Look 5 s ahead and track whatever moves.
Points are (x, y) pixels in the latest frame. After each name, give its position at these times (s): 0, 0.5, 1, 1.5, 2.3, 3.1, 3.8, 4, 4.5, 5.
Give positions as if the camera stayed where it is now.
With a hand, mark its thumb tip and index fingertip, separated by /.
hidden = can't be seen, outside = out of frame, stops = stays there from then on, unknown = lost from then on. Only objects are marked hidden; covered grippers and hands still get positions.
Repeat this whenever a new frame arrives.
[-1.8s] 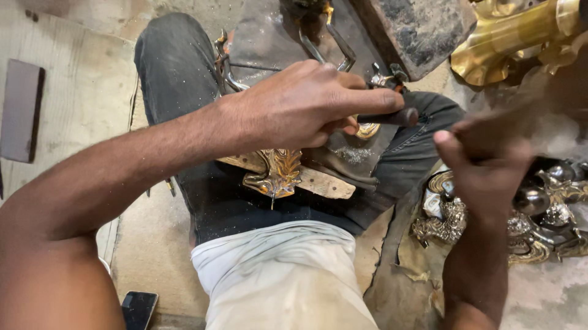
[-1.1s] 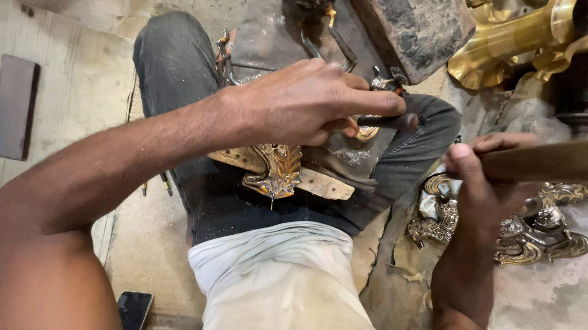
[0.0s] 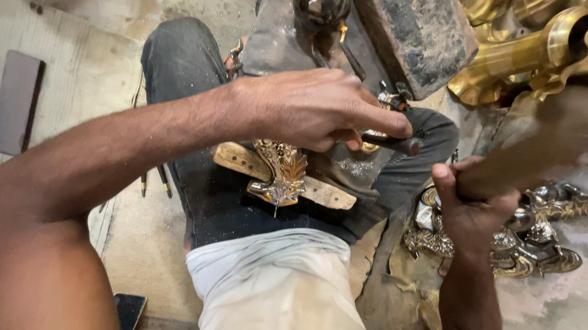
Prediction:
dark metal chisel: (386, 142) (372, 110) (386, 77) (377, 49) (385, 68) (386, 113) (289, 72) (301, 62) (311, 37) (322, 31)
flat wooden mallet stick: (528, 151) (476, 103) (441, 69) (475, 31) (455, 103) (523, 119) (407, 8) outside outside outside
left hand: (354, 141)/(402, 130) (353, 134)/(391, 92) (356, 107)/(402, 60) (349, 85)/(393, 24) (351, 94)/(407, 43) (357, 127)/(404, 96) (310, 89)/(281, 50) (316, 82)/(288, 32) (334, 61)/(295, 8) (343, 55)/(308, 3)
right hand: (431, 163)/(452, 168) (442, 179)/(487, 147) (462, 156)/(503, 109) (469, 135)/(516, 89) (448, 165)/(495, 122) (442, 198)/(484, 164) (478, 107)/(507, 21) (487, 71)/outside (463, 19)/outside outside

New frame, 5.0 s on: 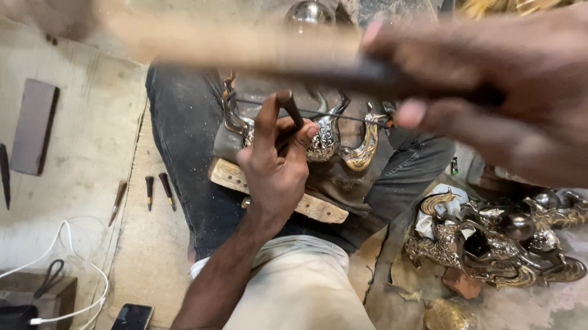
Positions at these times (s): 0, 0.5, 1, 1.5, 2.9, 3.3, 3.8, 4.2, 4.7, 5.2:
dark metal chisel: (293, 111) (303, 106) (311, 106) (297, 100) (310, 90) (311, 84) (308, 93) (305, 90) (326, 63) (340, 67)
flat wooden mallet stick: (299, 60) (320, 51) (331, 43) (372, 36) (336, 47) (317, 20) (332, 46) (322, 15) (542, 41) (492, 59)
left hand: (313, 127)/(278, 91) (319, 126)/(289, 86) (327, 126)/(301, 87) (323, 110)/(304, 93) (325, 101)/(304, 67) (325, 104)/(308, 66) (327, 106)/(301, 71) (322, 106)/(302, 69) (333, 101)/(340, 47) (337, 95)/(342, 59)
right hand: (392, 115)/(359, 36) (420, 106)/(394, 39) (416, 121)/(389, 62) (435, 99)/(433, 18) (408, 76)/(371, 20) (401, 84)/(366, 24) (424, 105)/(403, 23) (387, 80)/outside (482, 100)/(501, 64) (445, 124)/(464, 115)

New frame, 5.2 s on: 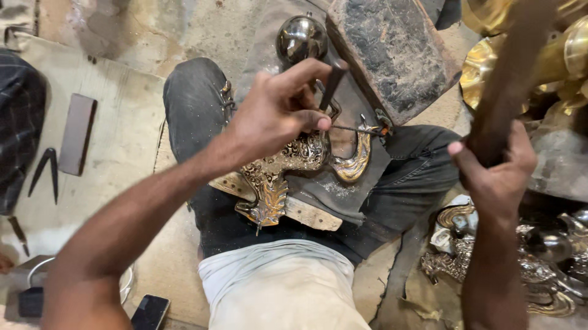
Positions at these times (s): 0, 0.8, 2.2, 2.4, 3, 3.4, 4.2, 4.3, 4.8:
dark metal chisel: (330, 90) (318, 82) (323, 81) (323, 79) (322, 83) (333, 108) (351, 119) (350, 119) (354, 125)
flat wooden mallet stick: (510, 78) (387, 42) (379, 55) (453, 42) (378, 59) (433, 85) (529, 106) (473, 136) (452, 140)
left hand: (327, 119)/(332, 82) (316, 112)/(315, 71) (315, 109)/(322, 66) (319, 108)/(325, 67) (317, 112)/(323, 71) (321, 131)/(346, 95) (327, 137)/(360, 104) (332, 134)/(365, 105) (334, 141)/(370, 113)
right hand: (455, 148)/(478, 138) (453, 68)/(453, 38) (447, 87)/(450, 52) (442, 90)/(445, 58) (445, 96)/(445, 73) (433, 137)/(447, 115) (447, 131)/(486, 113) (444, 139)/(472, 120) (446, 145)/(473, 146)

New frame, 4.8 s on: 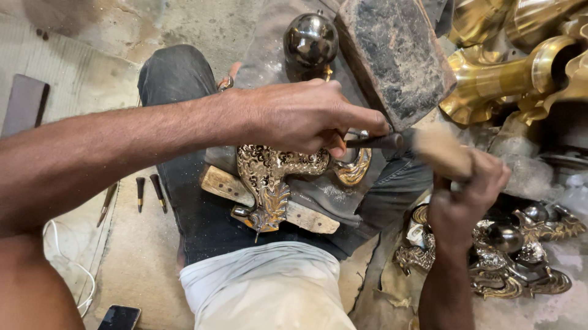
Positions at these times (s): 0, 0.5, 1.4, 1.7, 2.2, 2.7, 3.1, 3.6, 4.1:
dark metal chisel: (369, 142) (369, 150) (389, 110) (382, 174) (372, 184) (366, 182) (366, 182) (368, 182) (369, 185)
flat wooden mallet stick: (445, 154) (519, 170) (450, 196) (415, 192) (415, 206) (395, 227) (429, 229) (390, 210) (396, 227)
left hand: (348, 157)/(387, 132) (349, 159)/(391, 142) (366, 134)/(415, 91) (350, 172)/(379, 168) (346, 181)/(385, 173) (344, 180)/(384, 170) (340, 181)/(377, 172) (343, 181)/(384, 172) (340, 186)/(378, 175)
right hand: (439, 158)/(463, 160) (434, 177)/(476, 158) (400, 202)/(435, 188) (371, 201)/(382, 200) (374, 244)/(384, 223) (365, 249)/(367, 231) (375, 260)/(374, 239) (358, 250)/(357, 231) (357, 256)/(357, 239)

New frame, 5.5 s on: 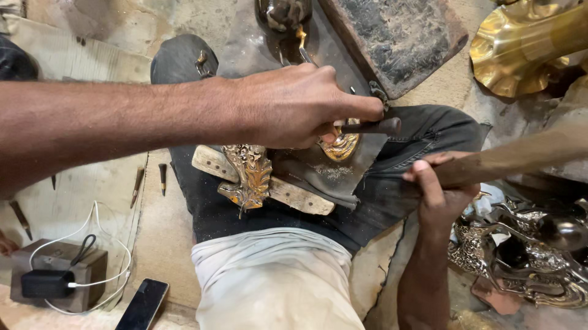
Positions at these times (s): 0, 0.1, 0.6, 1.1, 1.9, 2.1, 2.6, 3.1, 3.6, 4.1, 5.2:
dark metal chisel: (366, 128) (365, 128) (366, 131) (367, 136) (368, 138) (368, 138) (365, 117) (365, 109) (367, 116) (367, 122) (371, 94)
flat wooden mallet stick: (510, 158) (422, 147) (456, 157) (453, 160) (522, 178) (493, 176) (485, 155) (539, 119) (541, 135) (452, 134) (569, 151)
left hand: (332, 131)/(376, 111) (330, 132)/(373, 112) (335, 134)/(368, 116) (329, 133)/(367, 120) (333, 139)/(375, 125) (335, 141)/(371, 126) (330, 122)/(365, 105) (330, 119)/(374, 94) (336, 125)/(367, 102) (343, 131)/(367, 111) (341, 115)/(381, 89)
right hand: (426, 164)/(445, 160) (405, 158)/(422, 158) (412, 163)/(429, 164) (406, 169)/(419, 168) (429, 180)/(450, 178) (420, 180)/(436, 183) (438, 166)/(466, 161) (466, 131)/(512, 107) (459, 144)/(499, 121) (461, 146)/(478, 135) (457, 172)/(483, 166)

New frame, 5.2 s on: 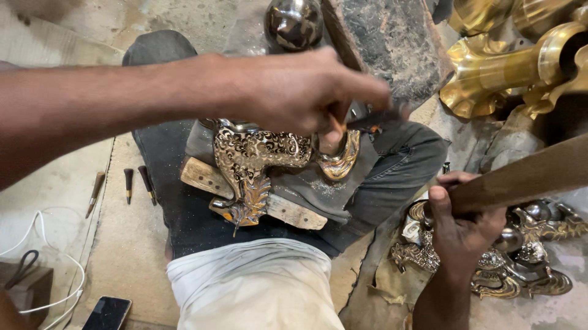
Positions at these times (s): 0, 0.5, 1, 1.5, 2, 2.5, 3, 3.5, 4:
dark metal chisel: (373, 119) (368, 135) (368, 138) (367, 140) (364, 133) (364, 130) (349, 153) (308, 139) (314, 127)
flat wooden mallet stick: (524, 176) (511, 159) (434, 165) (431, 171) (461, 164) (415, 168) (438, 172) (451, 180) (436, 57)
left hand: (344, 137)/(382, 115) (334, 147)/(358, 121) (335, 151)/(369, 130) (335, 151)/(371, 126) (331, 134)/(366, 122) (337, 130)/(377, 120) (329, 173)/(361, 138) (296, 162)/(315, 129) (269, 155)/(278, 120)
right hand: (434, 189)/(454, 184) (427, 180)/(439, 183) (416, 187)/(435, 186) (407, 194)/(435, 190) (422, 200)/(456, 187) (399, 207)/(430, 188) (392, 214)/(421, 201) (372, 223)/(398, 213) (368, 53)/(430, 14)

